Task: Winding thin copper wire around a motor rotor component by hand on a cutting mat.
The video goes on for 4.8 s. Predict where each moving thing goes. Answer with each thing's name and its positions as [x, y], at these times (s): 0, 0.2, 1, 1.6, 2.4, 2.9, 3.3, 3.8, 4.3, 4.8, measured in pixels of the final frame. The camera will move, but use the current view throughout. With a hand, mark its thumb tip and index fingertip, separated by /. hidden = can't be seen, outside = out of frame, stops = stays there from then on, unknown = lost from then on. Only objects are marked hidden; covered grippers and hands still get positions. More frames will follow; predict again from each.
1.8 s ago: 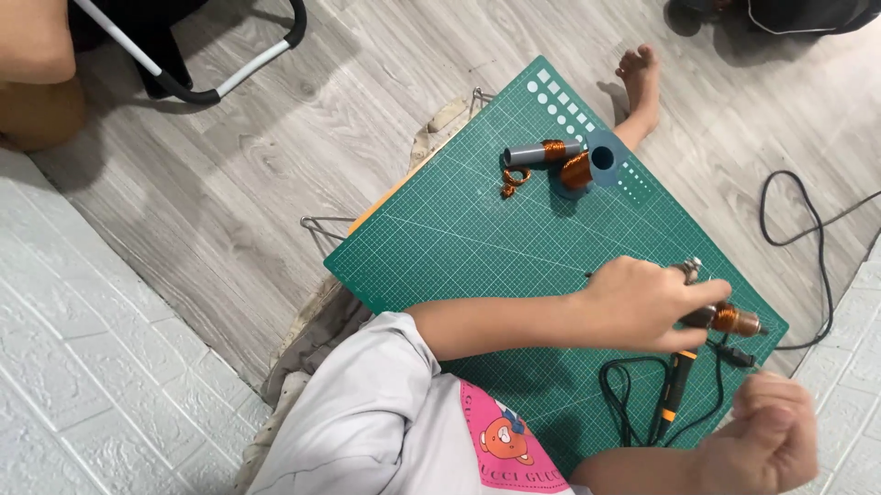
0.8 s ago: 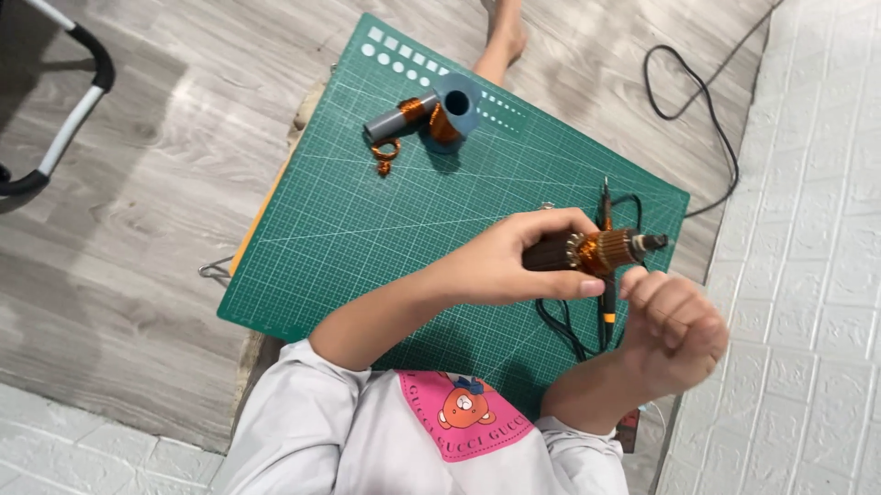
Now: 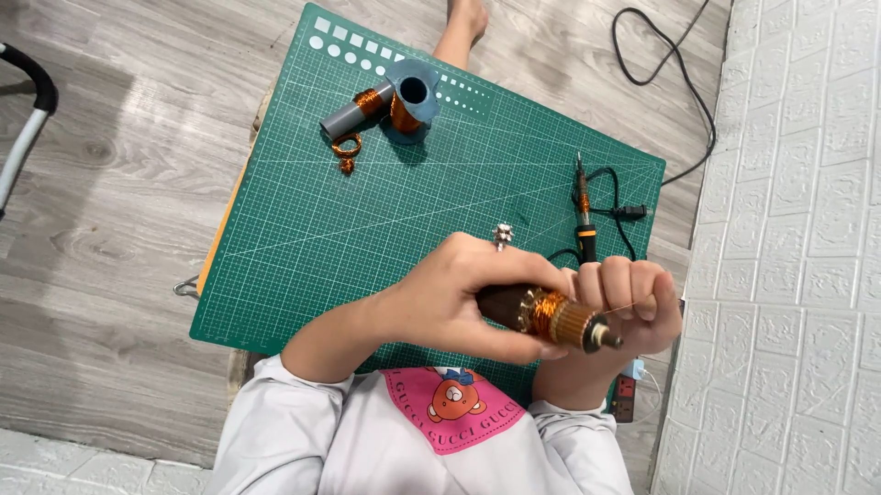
motor rotor with copper windings: [534, 311] [538, 352] [529, 220] [520, 234] [520, 220] [460, 174] [520, 226] [536, 255] [565, 267] [577, 263]
left hand: [553, 355]/[565, 298] [544, 380]/[561, 335] [541, 241]/[526, 205] [547, 271]/[552, 244] [545, 237]/[551, 223] [499, 192]/[490, 161] [551, 246]/[535, 201] [558, 287]/[557, 268] [567, 310]/[569, 276] [578, 301]/[587, 260]
right hand: [667, 275]/[648, 318] [650, 261]/[650, 309] [581, 290]/[546, 303] [603, 298]/[559, 315] [610, 300]/[572, 332] [603, 387]/[529, 375] [571, 288]/[572, 235] [556, 292]/[567, 287] [595, 278]/[577, 258] [609, 274]/[601, 254]

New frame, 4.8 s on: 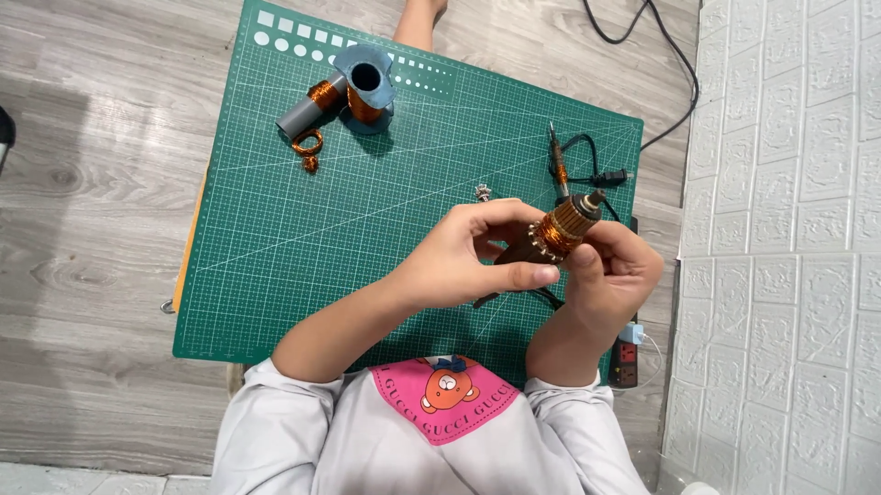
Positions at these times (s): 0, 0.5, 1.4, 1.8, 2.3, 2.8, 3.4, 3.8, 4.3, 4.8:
motor rotor with copper windings: [545, 239] [543, 232] [522, 254] [509, 266] [497, 286] [481, 195] [461, 184] [492, 186] [485, 198] [481, 237]
thin copper wire strand: hidden hidden hidden hidden hidden hidden [519, 230] [559, 272] [550, 284] [553, 283]
left hand: [549, 278]/[556, 235] [531, 241]/[563, 194] [528, 263]/[545, 241] [526, 299]/[535, 250] [492, 299]/[488, 269] [498, 213]/[477, 179] [492, 204]/[478, 166] [506, 186]/[503, 150] [507, 210]/[502, 177] [509, 287]/[516, 245]
right hand: [580, 247]/[574, 227] [569, 247]/[565, 220] [547, 271]/[555, 256] [545, 277]/[541, 256] [506, 257]/[518, 258] [503, 219]/[513, 202] [540, 248]/[554, 291] [584, 301]/[593, 326] [569, 324]/[581, 344] [583, 309]/[595, 328]

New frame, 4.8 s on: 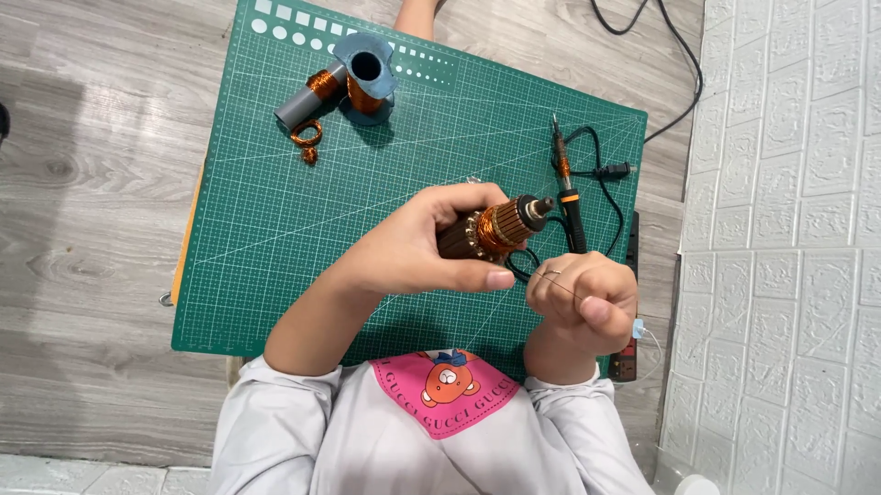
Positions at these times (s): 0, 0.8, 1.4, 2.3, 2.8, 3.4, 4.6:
motor rotor with copper windings: [480, 232] [500, 324] [501, 306] [494, 239] [506, 287] [623, 385] [626, 267]
thin copper wire strand: [553, 279] [573, 298] [537, 259] [537, 251] [564, 257] hidden hidden
left hand: [509, 283]/[516, 241] [493, 362]/[537, 327] [473, 310]/[504, 283] [508, 270]/[516, 233] [529, 328]/[530, 295] [620, 395]/[624, 365] [636, 306]/[638, 264]
right hand: [584, 305]/[596, 324] [600, 270]/[611, 279] [555, 222]/[573, 254] [531, 259]/[541, 302] [549, 314]/[551, 321] [670, 374]/[672, 386] [678, 335]/[666, 359]

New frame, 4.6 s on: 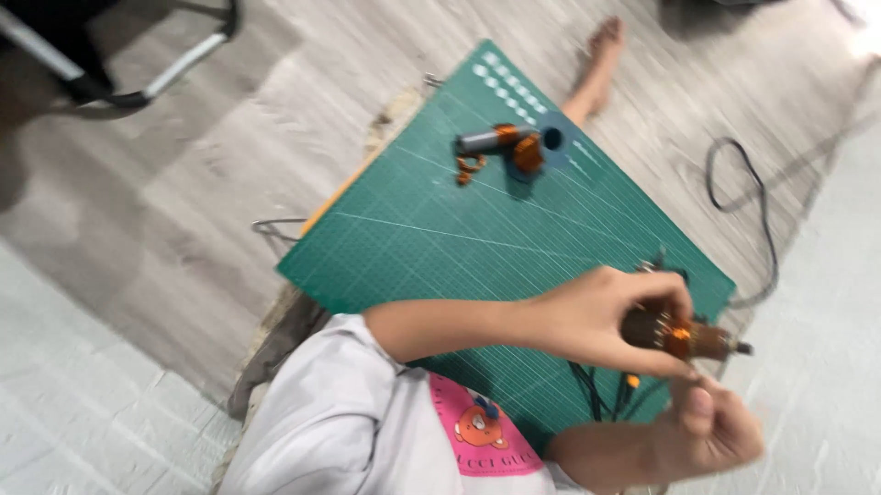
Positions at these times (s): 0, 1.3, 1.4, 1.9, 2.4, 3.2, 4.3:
motor rotor with copper windings: [666, 333] [539, 353] [540, 351] [525, 298] [513, 282] [534, 297] [510, 267]
left hand: [675, 375]/[678, 331] [553, 389]/[556, 347] [548, 378]/[555, 340] [525, 305]/[529, 278] [537, 299]/[532, 270] [551, 352]/[554, 312] [542, 327]/[548, 253]
right hand: [707, 397]/[692, 420] [570, 333]/[590, 350] [573, 325]/[592, 346] [551, 285]/[551, 311] [560, 310]/[566, 348] [565, 314]/[572, 347] [561, 355]/[584, 385]

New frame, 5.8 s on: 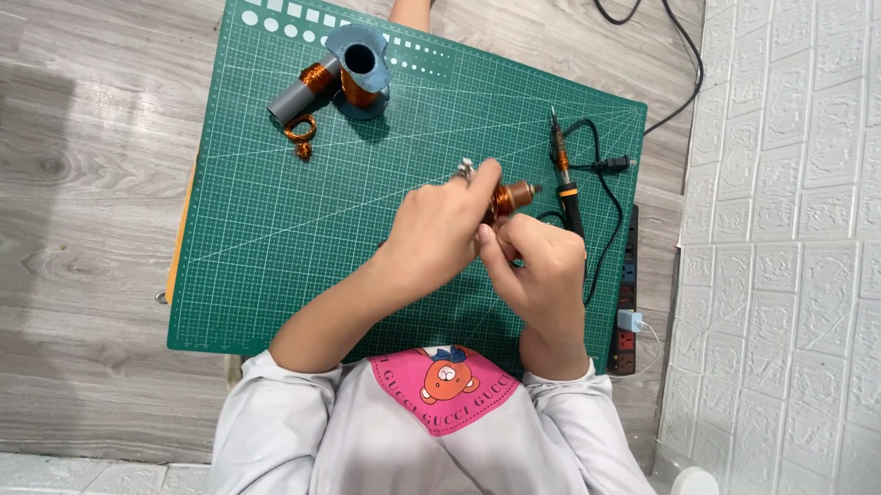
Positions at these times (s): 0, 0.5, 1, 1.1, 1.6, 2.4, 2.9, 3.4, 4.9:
motor rotor with copper windings: [496, 203] [496, 246] [481, 243] [461, 232] [388, 181] [421, 193] [431, 252] [405, 209] [487, 221]
thin copper wire strand: hidden [564, 249] [564, 253] [527, 266] [498, 214] [533, 194] [554, 217] hidden [589, 233]
left hand: [477, 219]/[487, 178] [527, 295]/[527, 238] [514, 279]/[509, 242] [497, 270]/[487, 231] [423, 200]/[420, 169] [430, 218]/[435, 177] [451, 295]/[455, 238] [439, 228]/[421, 186] [490, 231]/[478, 209]
right hand: [480, 223]/[506, 266] [538, 260]/[556, 308] [536, 276]/[539, 300] [547, 269]/[546, 290] [578, 229]/[575, 252] [631, 185]/[638, 204] [639, 184]/[643, 207] [643, 245]/[651, 235] [512, 266]/[478, 197]

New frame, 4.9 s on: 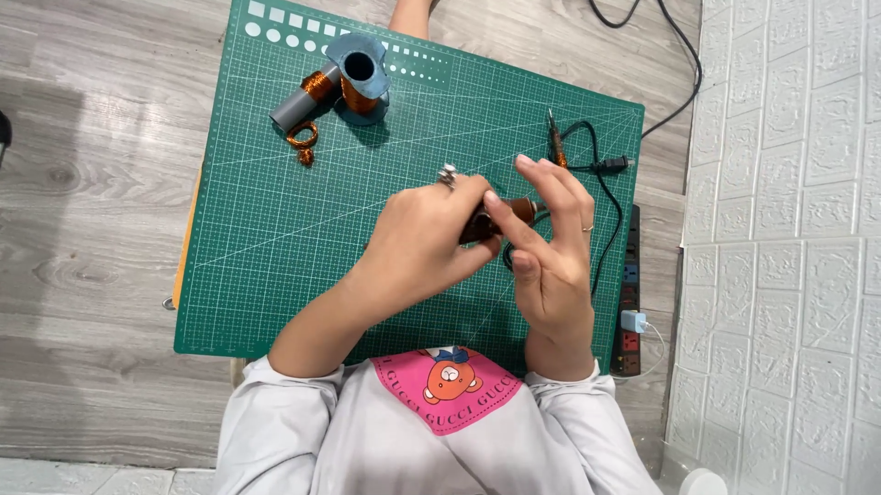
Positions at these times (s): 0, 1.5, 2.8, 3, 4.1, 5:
motor rotor with copper windings: [487, 220] [481, 256] [615, 278] [585, 240] [497, 304] [505, 282]
thin copper wire strand: [586, 228] [569, 242] hidden hidden [617, 273] hidden
left hand: [490, 230]/[478, 208] [490, 302]/[520, 261] [612, 282]/[656, 236] [564, 234]/[620, 179] [493, 302]/[523, 292] [498, 228]/[549, 251]
right hand: [512, 262]/[478, 195] [588, 304]/[509, 295] [684, 363]/[637, 304] [659, 343]/[600, 294] [612, 352]/[547, 319] [604, 314]/[578, 262]

